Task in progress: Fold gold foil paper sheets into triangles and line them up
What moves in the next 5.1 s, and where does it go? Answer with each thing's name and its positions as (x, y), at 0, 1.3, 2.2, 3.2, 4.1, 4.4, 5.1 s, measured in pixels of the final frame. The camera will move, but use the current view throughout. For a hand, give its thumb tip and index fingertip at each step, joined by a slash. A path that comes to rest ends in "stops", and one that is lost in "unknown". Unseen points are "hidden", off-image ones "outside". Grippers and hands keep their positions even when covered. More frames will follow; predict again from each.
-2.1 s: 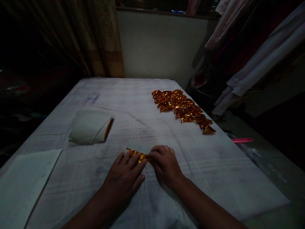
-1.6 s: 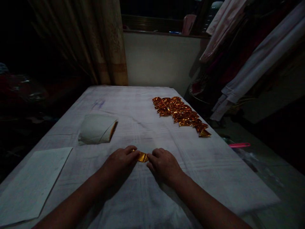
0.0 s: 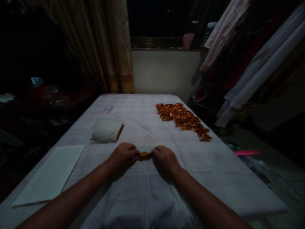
gold foil paper sheet: (145, 155) (144, 155) (148, 153) (151, 154) (153, 151) (155, 154) (150, 149)
left hand: (137, 156)/(139, 155) (138, 157)/(141, 156) (141, 177)/(143, 158) (138, 169)/(142, 158) (144, 149)/(148, 145) (149, 155)/(153, 151) (149, 161)/(155, 158)
right hand: (154, 154)/(153, 156) (146, 166)/(146, 151) (154, 165)/(154, 150) (162, 158)/(159, 152) (162, 160)/(156, 149) (165, 162)/(156, 153) (165, 161)/(157, 150)

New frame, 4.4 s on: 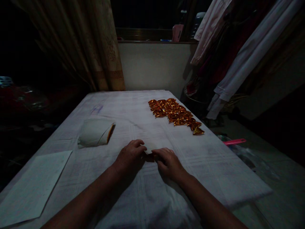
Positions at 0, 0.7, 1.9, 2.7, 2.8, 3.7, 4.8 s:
gold foil paper sheet: (149, 153) (144, 149) (137, 143) stops
left hand: (143, 155)/(147, 150) (143, 161)/(149, 158) (137, 160)/(140, 154) (136, 162)/(141, 153) (136, 162)/(140, 153) (136, 161)/(142, 154) (131, 156)/(133, 150)
right hand: (159, 160)/(150, 152) (160, 159)/(151, 149) (144, 149)/(143, 151) (143, 149)/(143, 150) (143, 150)/(143, 150) (144, 148)/(144, 149) (157, 146)/(148, 138)

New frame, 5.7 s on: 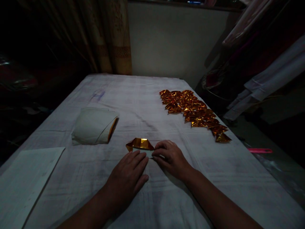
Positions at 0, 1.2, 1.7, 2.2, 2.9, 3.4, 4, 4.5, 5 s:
left hand: (146, 174)/(149, 160) (149, 173)/(152, 156) (151, 172)/(151, 156) (149, 172)/(151, 157) (146, 170)/(150, 160) (123, 152)/(127, 142) (129, 155)/(134, 151) (132, 154)/(133, 151) (129, 153)/(132, 153)
right hand: (153, 155)/(152, 155) (158, 154)/(150, 152) (157, 155)/(151, 155) (155, 157)/(148, 155) (155, 156)/(148, 154) (154, 157)/(148, 155) (153, 158)/(146, 154) (147, 159)/(148, 153) (147, 159)/(145, 153)

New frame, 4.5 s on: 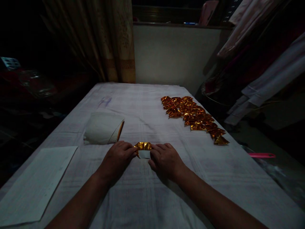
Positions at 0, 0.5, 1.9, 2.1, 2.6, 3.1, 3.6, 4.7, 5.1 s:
gold foil paper sheet: (144, 149) (144, 150) (143, 148) (144, 148) (145, 148) (143, 147) (143, 147) (144, 149) (146, 155)
left hand: (137, 154)/(137, 151) (133, 153)/(136, 152) (135, 150)/(132, 154) (136, 148)/(131, 153) (134, 148)/(130, 153) (133, 149)/(131, 151) (137, 151)/(141, 146) (134, 148)/(137, 149) (136, 154)/(135, 152)
right hand: (150, 159)/(150, 154) (149, 159)/(148, 153) (154, 149)/(155, 152) (153, 148)/(155, 151) (156, 148)/(155, 148) (138, 166)/(135, 149) (150, 161)/(150, 146) (154, 148)/(152, 149) (156, 149)/(154, 144)

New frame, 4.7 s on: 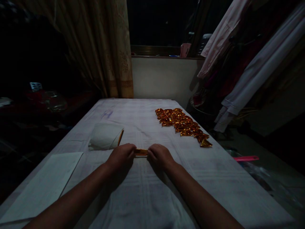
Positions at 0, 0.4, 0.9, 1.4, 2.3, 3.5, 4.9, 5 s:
gold foil paper sheet: (141, 153) (143, 158) (142, 158) (145, 158) (142, 158) (142, 158) (145, 140) (145, 140)
left hand: (132, 151)/(135, 153) (134, 157)/(133, 156) (133, 156)/(133, 159) (142, 168)/(143, 155) (134, 169)/(137, 157) (136, 161)/(136, 158) (139, 141)/(139, 140) (139, 142)/(139, 140)
right hand: (149, 151)/(148, 153) (151, 152)/(149, 149) (148, 165)/(149, 152) (147, 167)/(148, 153) (147, 170)/(147, 156) (149, 161)/(148, 159) (151, 142)/(148, 140) (152, 143)/(149, 139)

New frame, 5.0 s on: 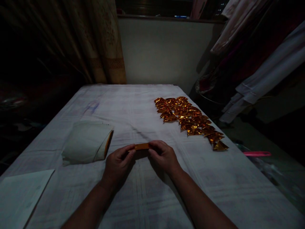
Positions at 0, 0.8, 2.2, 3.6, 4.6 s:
gold foil paper sheet: (142, 147) (142, 151) (141, 151) (168, 137) (207, 134)
right hand: (151, 150)/(147, 145) (152, 148)/(147, 144) (150, 149)/(145, 150) (180, 137)/(176, 135) (211, 138)/(210, 135)

